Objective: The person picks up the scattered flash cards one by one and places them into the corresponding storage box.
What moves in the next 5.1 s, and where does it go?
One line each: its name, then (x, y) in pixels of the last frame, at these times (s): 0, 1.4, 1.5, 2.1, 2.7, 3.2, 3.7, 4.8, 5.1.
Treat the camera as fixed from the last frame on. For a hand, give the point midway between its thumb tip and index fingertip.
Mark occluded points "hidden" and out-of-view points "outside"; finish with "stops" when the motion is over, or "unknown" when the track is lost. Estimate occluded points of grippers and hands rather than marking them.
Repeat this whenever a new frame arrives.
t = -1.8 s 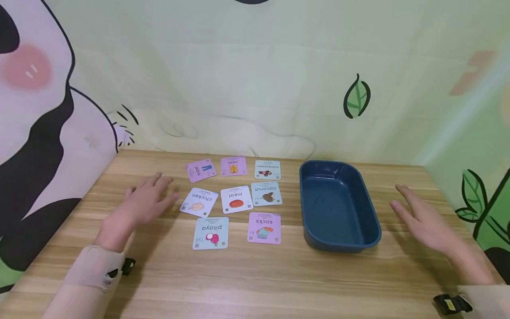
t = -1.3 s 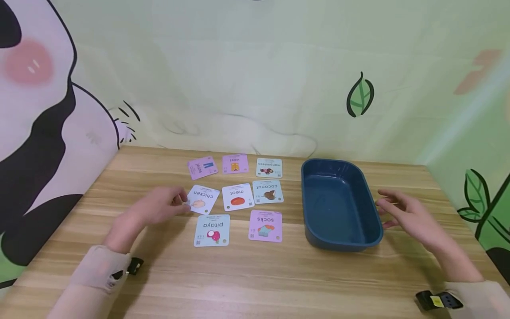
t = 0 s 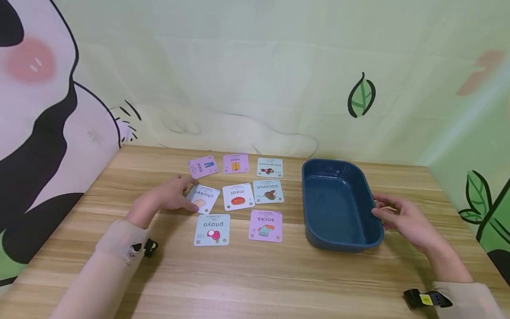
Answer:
white chicken flash card: (202, 199) (197, 202) (197, 202) (194, 199) (196, 193) (208, 177) (241, 183) (309, 204) (316, 210)
left hand: (202, 193) (197, 197) (196, 196) (194, 191) (190, 181) (199, 168) (227, 174) (289, 195) (298, 199)

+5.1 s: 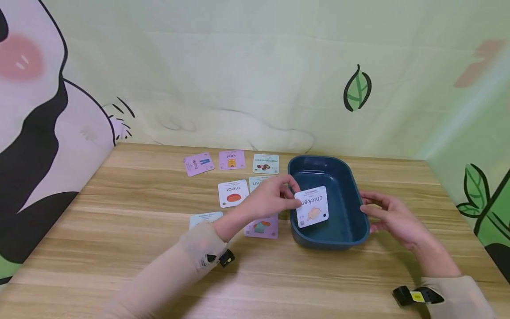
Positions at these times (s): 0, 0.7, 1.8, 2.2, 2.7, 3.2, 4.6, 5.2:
white chicken flash card: (312, 206) (311, 217) stops
left hand: (294, 196) (296, 196) (255, 178) (232, 170) (211, 164) (195, 161) (191, 168) (189, 167)

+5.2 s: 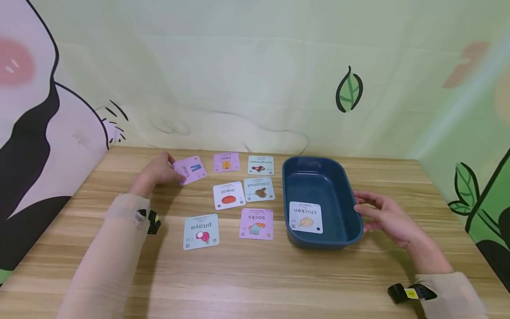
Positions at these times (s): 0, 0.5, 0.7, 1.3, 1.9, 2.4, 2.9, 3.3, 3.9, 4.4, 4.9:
purple jeans flash card: (190, 170) (189, 172) (190, 173) (194, 166) (234, 172) (271, 178) (295, 187) (302, 193) (301, 197) (307, 205) (307, 205)
left hand: (184, 170) (179, 167) (179, 167) (182, 161) (218, 166) (250, 173) (274, 180) (283, 182) (287, 184) (280, 186) (263, 186)

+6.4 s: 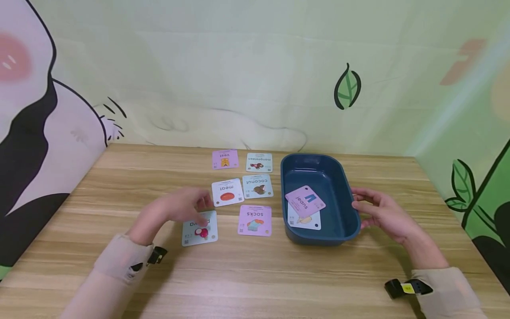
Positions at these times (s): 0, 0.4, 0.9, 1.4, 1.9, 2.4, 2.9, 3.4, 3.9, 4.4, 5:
light blue pitaya flash card: (200, 229) (200, 228) (200, 227) (200, 225) (202, 222) (207, 217) (221, 201) (243, 189) (274, 190) (293, 191) (300, 199)
left hand: (210, 211) (199, 217) (196, 221) (197, 218) (195, 209) (197, 203) (207, 194) (226, 187) (252, 188) (271, 190) (280, 195)

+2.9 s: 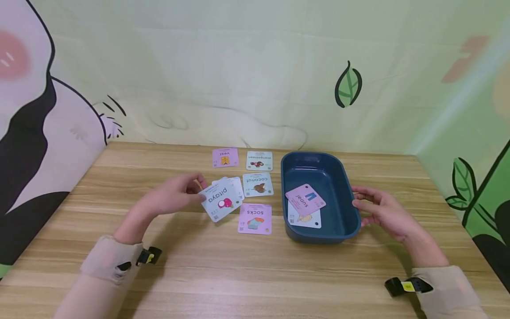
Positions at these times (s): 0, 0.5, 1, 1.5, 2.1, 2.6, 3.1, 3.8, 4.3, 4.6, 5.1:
light blue pitaya flash card: (221, 199) (243, 188) (274, 189) (293, 190) (300, 197) (309, 217) stops
left hand: (207, 193) (226, 186) (253, 187) (271, 189) (281, 193) (279, 190) (258, 180) (221, 186) (220, 190) (220, 188) (220, 177)

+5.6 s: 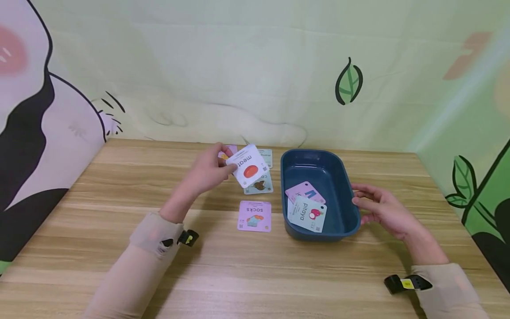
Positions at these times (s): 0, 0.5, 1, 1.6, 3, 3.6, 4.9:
white meat flash card: (248, 166) (278, 172) (294, 181) (295, 188) (299, 197) stops
purple socks flash card: (254, 216) (254, 216) (254, 216) (254, 216) (254, 216) (256, 214) (279, 175)
left hand: (233, 162) (259, 170) (276, 176) (280, 180) (250, 203) (244, 209) (261, 168)

